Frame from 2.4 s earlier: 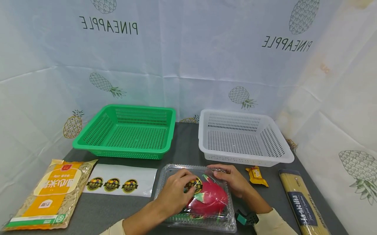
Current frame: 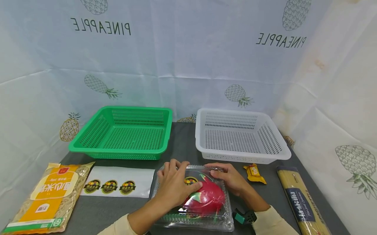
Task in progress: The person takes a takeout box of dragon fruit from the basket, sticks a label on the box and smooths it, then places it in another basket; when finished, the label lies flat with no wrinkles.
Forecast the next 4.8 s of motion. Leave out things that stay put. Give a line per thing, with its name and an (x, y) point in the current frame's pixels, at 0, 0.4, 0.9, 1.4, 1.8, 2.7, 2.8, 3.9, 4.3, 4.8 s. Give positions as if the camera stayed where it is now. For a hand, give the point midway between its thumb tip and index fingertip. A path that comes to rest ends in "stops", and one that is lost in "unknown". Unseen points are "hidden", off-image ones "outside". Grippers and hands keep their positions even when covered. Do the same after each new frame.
left hand: (196, 175) (193, 173) (191, 172) (189, 170) (188, 171) (186, 177) (188, 177) (194, 173) (190, 171) (187, 170)

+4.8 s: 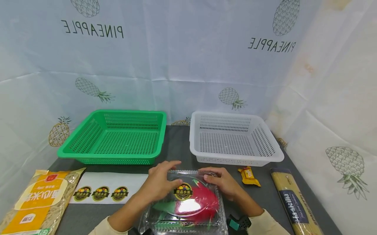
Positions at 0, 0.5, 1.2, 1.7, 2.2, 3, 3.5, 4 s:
left hand: (182, 174) (176, 170) (165, 165) (157, 161) (149, 158) (136, 154) (131, 152) (126, 150)

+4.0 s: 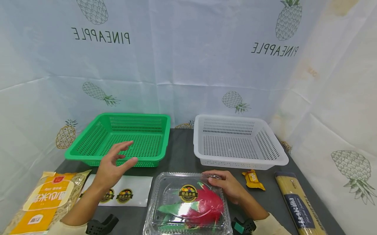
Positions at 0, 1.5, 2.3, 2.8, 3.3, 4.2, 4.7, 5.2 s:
left hand: (132, 152) (115, 148) (104, 145) (95, 142) (86, 140) (78, 143) (80, 145) (80, 147)

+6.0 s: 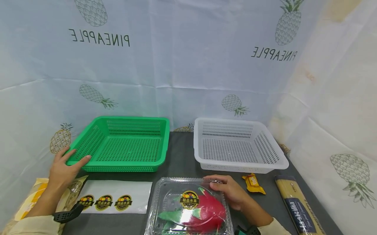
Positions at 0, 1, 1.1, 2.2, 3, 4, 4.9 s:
clear plastic box of dragon fruit: (190, 210) (191, 207) (192, 205) (186, 182) (178, 158) (163, 140) (148, 140)
round black and gold label sticker: (189, 200) (191, 194) (192, 193) (185, 167) (178, 146) (162, 129) (144, 129)
right hand: (207, 184) (210, 177) (211, 176) (206, 153) (198, 133) (180, 117) (162, 115)

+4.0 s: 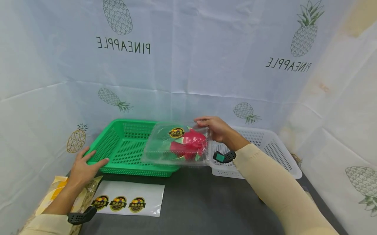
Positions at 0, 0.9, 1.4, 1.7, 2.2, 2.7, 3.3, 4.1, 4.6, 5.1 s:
clear plastic box of dragon fruit: (178, 144) (163, 143) (156, 142) (152, 144) (148, 146) (146, 148) (142, 150) (135, 150) (130, 149) (131, 149)
round black and gold label sticker: (177, 133) (160, 132) (153, 133) (149, 135) (145, 138) (143, 140) (142, 143) (136, 144) (130, 144) (131, 144)
right hand: (195, 122) (177, 120) (171, 121) (168, 123) (162, 127) (160, 130) (156, 132) (152, 138) (146, 145) (145, 147)

